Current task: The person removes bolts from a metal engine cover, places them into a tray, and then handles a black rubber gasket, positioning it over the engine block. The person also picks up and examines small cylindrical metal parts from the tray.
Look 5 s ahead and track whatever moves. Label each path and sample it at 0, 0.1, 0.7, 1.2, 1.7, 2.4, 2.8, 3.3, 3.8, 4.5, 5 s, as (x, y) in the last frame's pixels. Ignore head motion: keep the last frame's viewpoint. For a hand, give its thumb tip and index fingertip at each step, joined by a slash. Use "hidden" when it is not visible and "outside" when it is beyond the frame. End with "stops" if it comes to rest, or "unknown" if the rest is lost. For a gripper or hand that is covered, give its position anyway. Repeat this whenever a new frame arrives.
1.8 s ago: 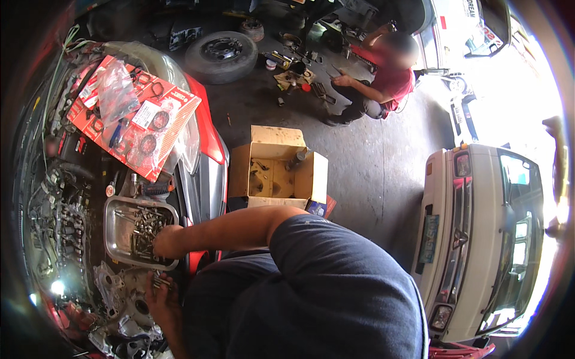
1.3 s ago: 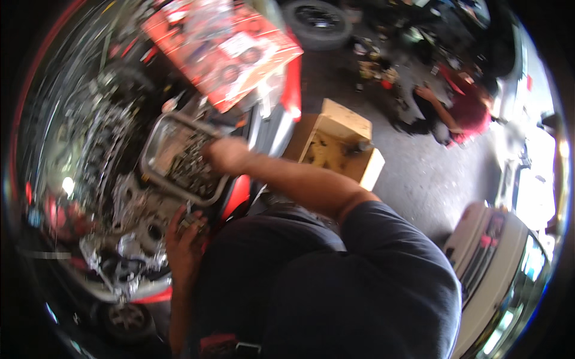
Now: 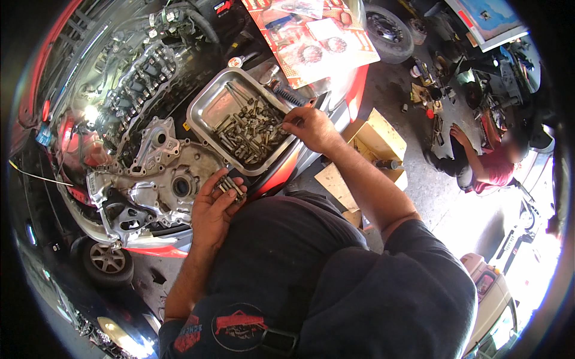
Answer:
bunch of steel bolts: (230, 188) (231, 187) (229, 188) (229, 189) (226, 192) (229, 190) (229, 190) (235, 188) (229, 190) (250, 186) (261, 193)
large flange-head bolt: hidden hidden hidden hidden (285, 125) (291, 104) (282, 116) (284, 125) (268, 135) (274, 131) (275, 152)
left hand: (231, 192)/(224, 170) (233, 191)/(227, 169) (231, 192)/(223, 170) (231, 192)/(223, 171) (228, 195)/(220, 174) (230, 193)/(223, 171) (229, 193)/(222, 171) (237, 191)/(230, 168) (233, 194)/(225, 171) (253, 192)/(251, 170) (267, 201)/(265, 178)
right hand: (286, 128)/(289, 123) (277, 137)/(280, 131) (299, 114)/(296, 109) (287, 135)/(293, 132) (292, 116)/(285, 121) (306, 111)/(295, 95) (289, 117)/(279, 108) (294, 120)/(283, 115) (273, 129)/(262, 127) (280, 125)/(270, 117) (278, 151)/(270, 143)

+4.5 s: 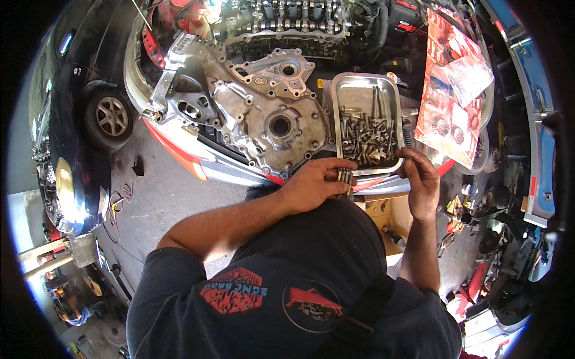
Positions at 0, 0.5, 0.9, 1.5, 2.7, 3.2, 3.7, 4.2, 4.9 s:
bunch of steel bolts: (345, 180) (346, 192) (348, 196) (337, 184) (337, 181) (338, 180) (339, 178) (337, 181) (341, 184)
large flange-head bolt: (399, 160) (383, 173) (384, 179) (412, 176) (456, 191) (468, 194) (457, 187) (455, 193) (452, 177)
left hand: (346, 186)/(354, 168) (347, 201)/(357, 182) (351, 203)/(358, 186) (340, 189)/(344, 169) (339, 185)/(343, 163) (341, 183)/(344, 161) (342, 182)/(344, 160) (339, 186)/(341, 162) (344, 189)/(349, 167)
right hand: (409, 161)/(404, 147) (388, 174)/(385, 163) (392, 179)/(386, 168) (431, 186)/(414, 167) (469, 201)/(452, 165) (472, 207)/(475, 179) (456, 202)/(465, 188) (457, 208)/(468, 191) (462, 190)/(459, 177)

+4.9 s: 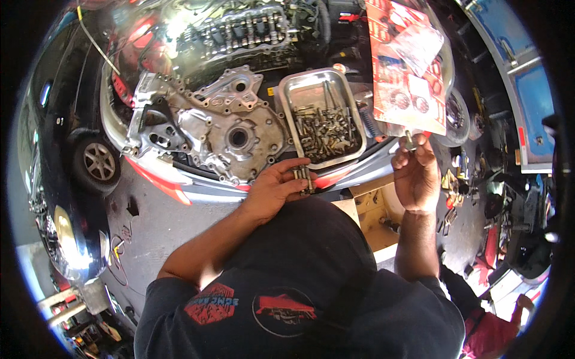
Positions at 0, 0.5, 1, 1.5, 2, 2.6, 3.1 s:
bunch of steel bolts: (303, 178) (302, 178) (299, 179) (272, 171) (285, 157) (276, 151) (286, 160)
large flange-head bolt: (410, 141) (404, 131) (399, 134) (333, 147) (327, 124) (348, 103) hidden
left hand: (306, 182)/(309, 161) (303, 183)/(306, 162) (301, 182)/(303, 161) (274, 172)/(274, 153) (288, 157)/(288, 141) (278, 151)/(277, 137) (288, 158)/(290, 144)
right hand: (425, 150)/(418, 139) (418, 138)/(409, 123) (403, 136)/(400, 127) (332, 151)/(330, 148) (331, 129)/(333, 126) (350, 109)/(349, 100) (342, 134)/(342, 128)

